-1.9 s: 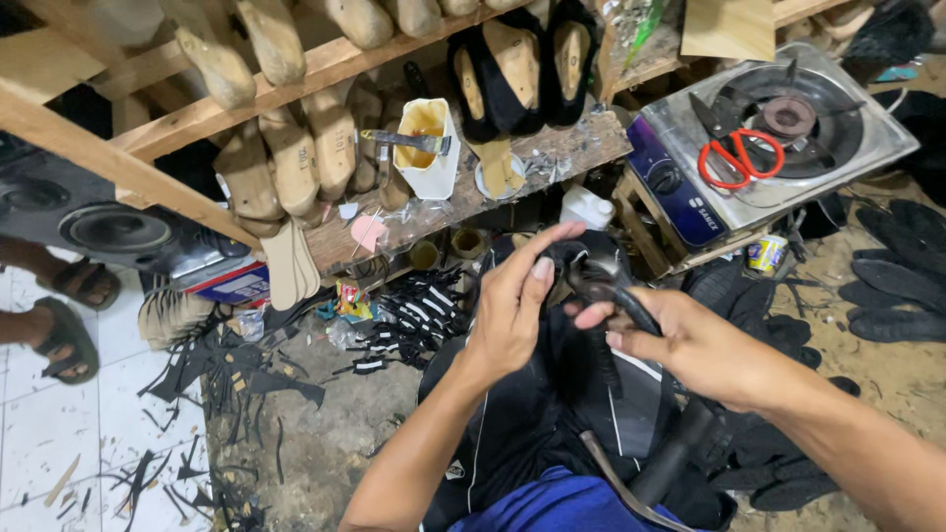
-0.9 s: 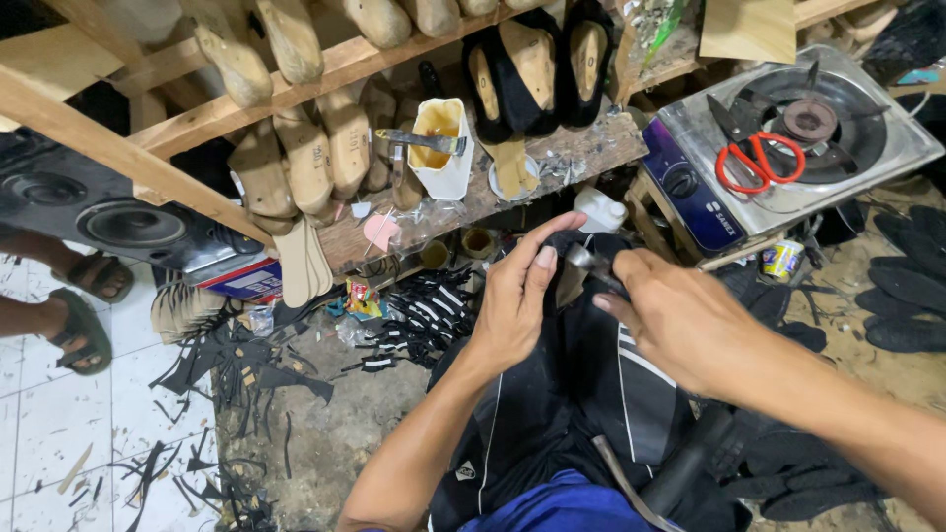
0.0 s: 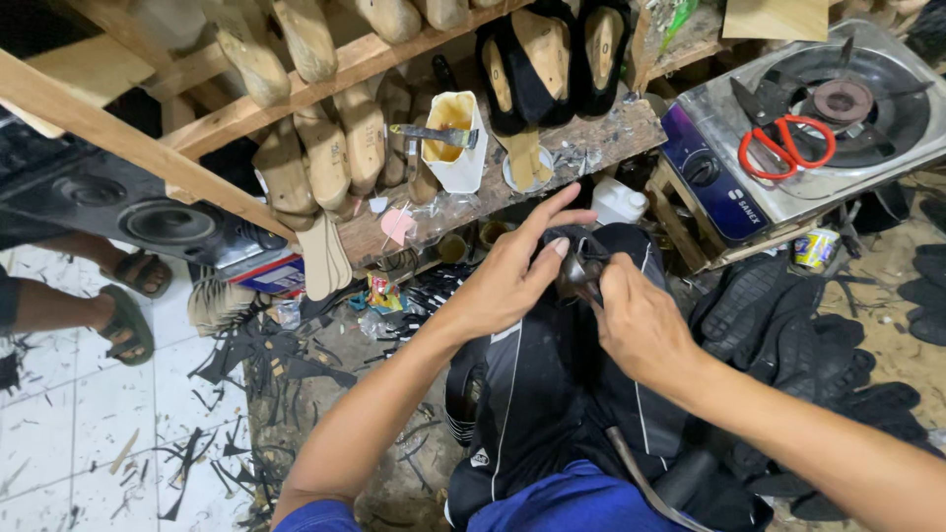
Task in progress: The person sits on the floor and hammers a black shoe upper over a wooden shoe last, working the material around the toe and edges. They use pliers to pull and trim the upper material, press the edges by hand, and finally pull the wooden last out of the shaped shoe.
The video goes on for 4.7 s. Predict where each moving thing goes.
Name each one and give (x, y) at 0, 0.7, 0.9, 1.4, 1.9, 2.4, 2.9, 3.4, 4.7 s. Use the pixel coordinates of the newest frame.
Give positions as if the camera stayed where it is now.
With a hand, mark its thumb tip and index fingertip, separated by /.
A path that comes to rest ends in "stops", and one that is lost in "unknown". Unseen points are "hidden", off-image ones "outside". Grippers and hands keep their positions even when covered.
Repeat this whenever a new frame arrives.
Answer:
black shoe upper on wooden last: (568, 254) (567, 268) (564, 267) (565, 272) (563, 274) (549, 286) (538, 295) (531, 294) (618, 314)
metal pincer pliers: (587, 276) (583, 284) (593, 285) (590, 294) (589, 304) (580, 327) (556, 335) (528, 478) (580, 384)
cobbler's hammer with black handle: (677, 479) (677, 479) (677, 479) (677, 479) (677, 479) (677, 479) (677, 479) (677, 479) (670, 298)
left hand: (565, 246)/(579, 176) (553, 258)/(560, 184) (550, 265)/(558, 185) (552, 272)/(555, 195) (550, 277)/(555, 203) (543, 283)/(551, 228) (531, 296)/(531, 253) (524, 304)/(527, 271) (601, 199)/(642, 240)
right hand: (598, 299)/(605, 278) (615, 315)/(614, 298) (604, 320)/(617, 303) (594, 327)/(606, 314) (584, 334)/(600, 331) (568, 342)/(577, 343) (545, 354)/(553, 347) (546, 499)/(543, 465) (665, 326)/(676, 317)

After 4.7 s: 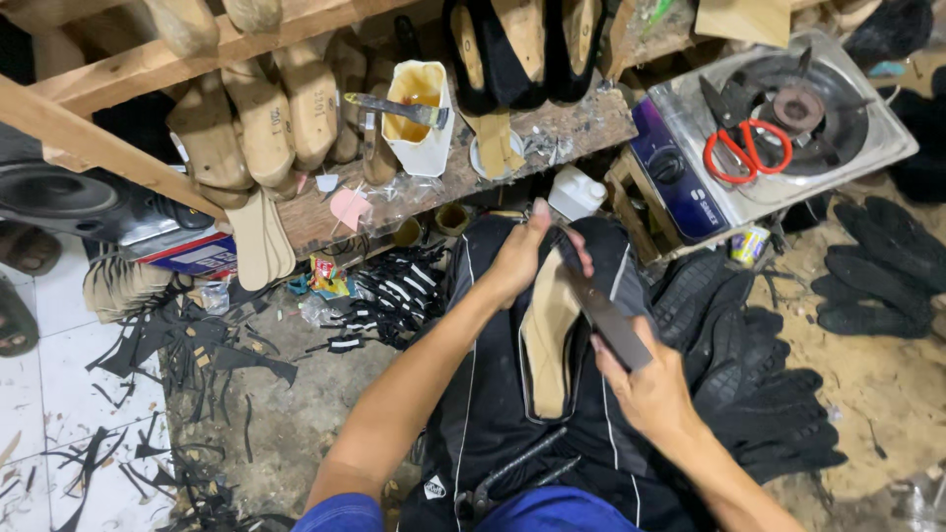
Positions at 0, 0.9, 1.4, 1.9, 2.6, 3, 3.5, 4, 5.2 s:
black shoe upper on wooden last: (551, 328) (560, 319) (544, 305) (546, 300) (531, 252) (501, 179) (470, 163) (543, 231) (563, 259)
cobbler's hammer with black handle: (612, 325) (678, 266) (634, 264) (629, 215) (787, 58) hidden (609, 266) (586, 441) (586, 441)
left hand: (538, 201)/(578, 247) (545, 197)/(587, 240) (531, 183)/(568, 227) (531, 177)/(569, 217) (540, 225)/(534, 185) (521, 160)/(507, 106) (495, 155)/(460, 120) (482, 186)/(520, 149) (480, 296)/(468, 323)
right hand: (599, 344)/(610, 334) (634, 292)/(644, 265) (610, 295)/(626, 269) (613, 276)/(626, 267) (704, 199)/(695, 210) (625, 220)/(625, 220) (599, 322)/(609, 303) (665, 310)/(643, 275) (571, 296)/(609, 197)

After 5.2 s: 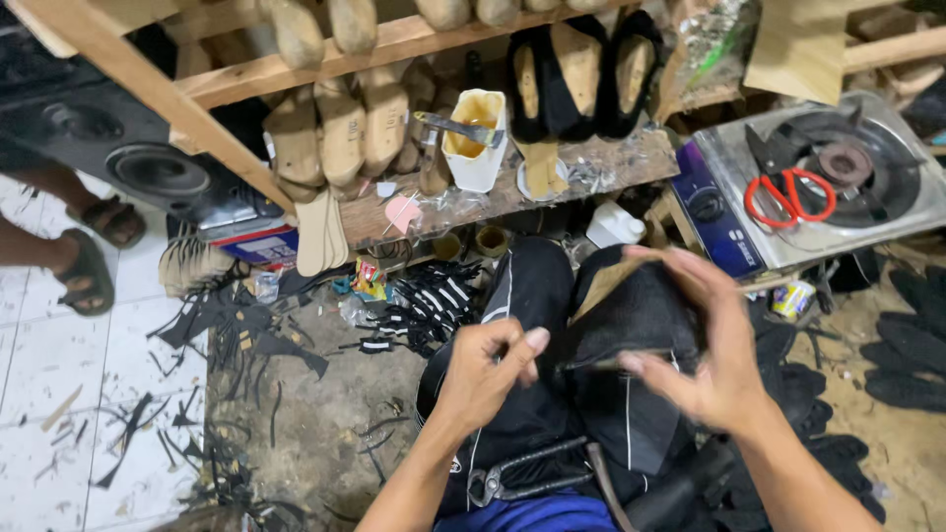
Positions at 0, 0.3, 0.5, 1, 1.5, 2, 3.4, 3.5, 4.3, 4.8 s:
black shoe upper on wooden last: (628, 322) (574, 360) (564, 344) (557, 240) (592, 274) (600, 259) (541, 265) (546, 291) (536, 356) (550, 296)
metal pincer pliers: (526, 473) (526, 473) (526, 473) (525, 429) (645, 389) (708, 346) (525, 479) (525, 479) (525, 479) (508, 494)
left hand: (540, 342)/(525, 366) (589, 358)/(579, 278) (578, 339)/(567, 263) (572, 263)/(563, 191) (607, 294)/(606, 233) (608, 293)/(628, 226) (562, 291)/(541, 217) (560, 324)/(534, 233) (556, 394)/(530, 317) (513, 314)/(474, 290)
right hand: (632, 358)/(678, 270) (579, 339)/(592, 288) (577, 392)/(586, 387) (538, 438)/(550, 419) (636, 390)/(621, 369) (670, 347)/(673, 352) (574, 343)/(593, 317) (567, 347)/(601, 303) (550, 404)/(563, 373) (525, 511)/(532, 477)

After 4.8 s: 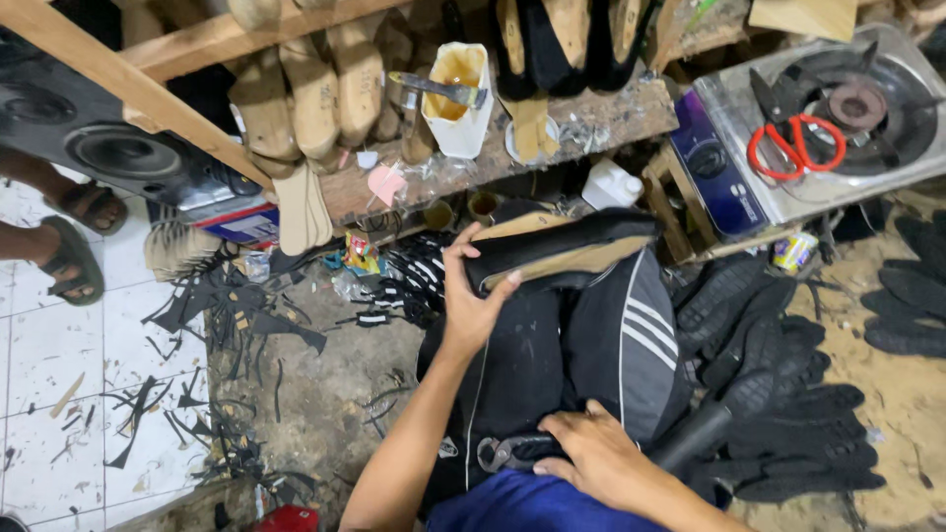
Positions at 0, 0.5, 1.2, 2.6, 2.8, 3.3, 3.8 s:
black shoe upper on wooden last: (559, 250) (577, 242) (578, 250) (577, 244) (578, 240) (586, 229) (589, 224)
metal pincer pliers: (520, 452) (616, 340) (623, 294) (573, 288) (585, 281) (601, 267) (609, 256)
left hand: (520, 271)/(477, 247) (561, 255)/(565, 224) (533, 286)/(542, 243) (547, 270)/(561, 223) (551, 267)/(562, 220) (569, 251)/(578, 202) (590, 232)/(599, 193)
right hand: (539, 467)/(545, 435) (594, 359)/(603, 352) (601, 297)/(601, 301) (603, 328)/(601, 301) (607, 321)/(610, 301) (626, 300)/(626, 282) (636, 291)/(633, 269)

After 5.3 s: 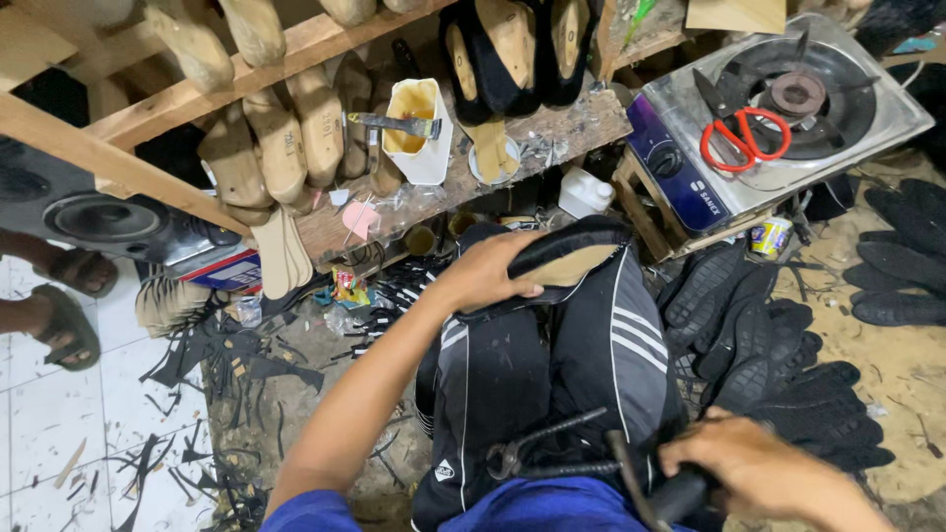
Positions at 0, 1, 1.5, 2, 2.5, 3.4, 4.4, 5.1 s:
black shoe upper on wooden last: (553, 266) (552, 254) (533, 252) (520, 249) (530, 251) (544, 272) (537, 269) (538, 267)
metal pincer pliers: (544, 451) (544, 451) (544, 451) (544, 451) (544, 451) (525, 463) (575, 328) (560, 319)
cobbler's hammer with black handle: (671, 494) (617, 273) (567, 280) (518, 296) (476, 302) (628, 521) stops
left hand: (539, 296)/(547, 230) (544, 272)/(549, 232) (492, 274)/(476, 235) (479, 272)/(468, 239) (485, 274)/(472, 241) (595, 276)/(598, 221) (518, 293)/(518, 262) (517, 301)/(518, 267)
right hand: (707, 500)/(661, 467) (593, 291)/(605, 263) (567, 300)/(575, 277) (530, 296)/(536, 285) (508, 301)/(516, 291) (538, 471)/(533, 437) (566, 351)/(561, 333) (548, 340)/(556, 330)

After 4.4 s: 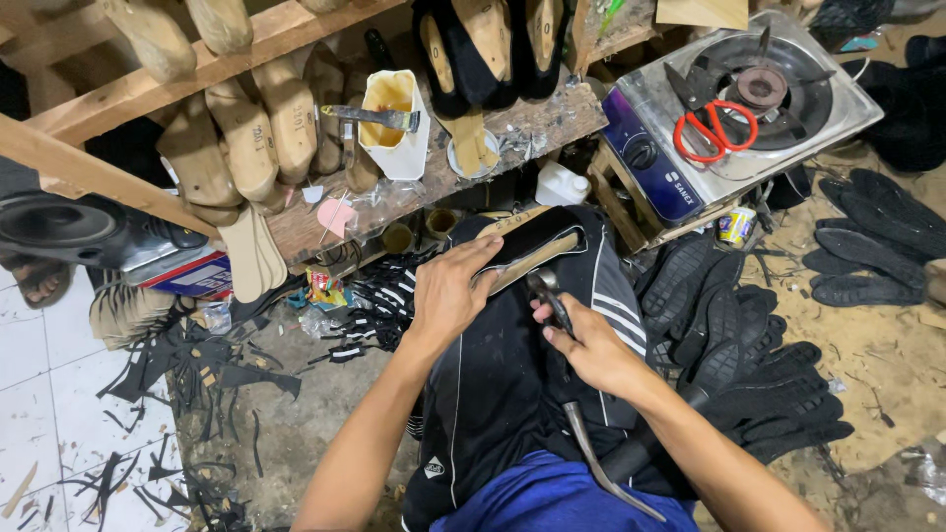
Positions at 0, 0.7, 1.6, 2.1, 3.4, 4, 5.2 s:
metal pincer pliers: (556, 310) (541, 302) (532, 281) (564, 257) (533, 331) (519, 308) (516, 303)
left hand: (499, 273)/(498, 241) (498, 282)/(498, 247) (516, 257)/(508, 222) (520, 253)/(518, 206) (484, 317)/(481, 258) (481, 314)/(481, 261) (494, 281)/(494, 243)
right hand: (548, 331)/(543, 312) (530, 320)/(537, 310) (536, 308)/(544, 296) (572, 283)/(574, 264) (527, 343)/(513, 341) (513, 339)/(523, 328) (535, 327)/(540, 315)

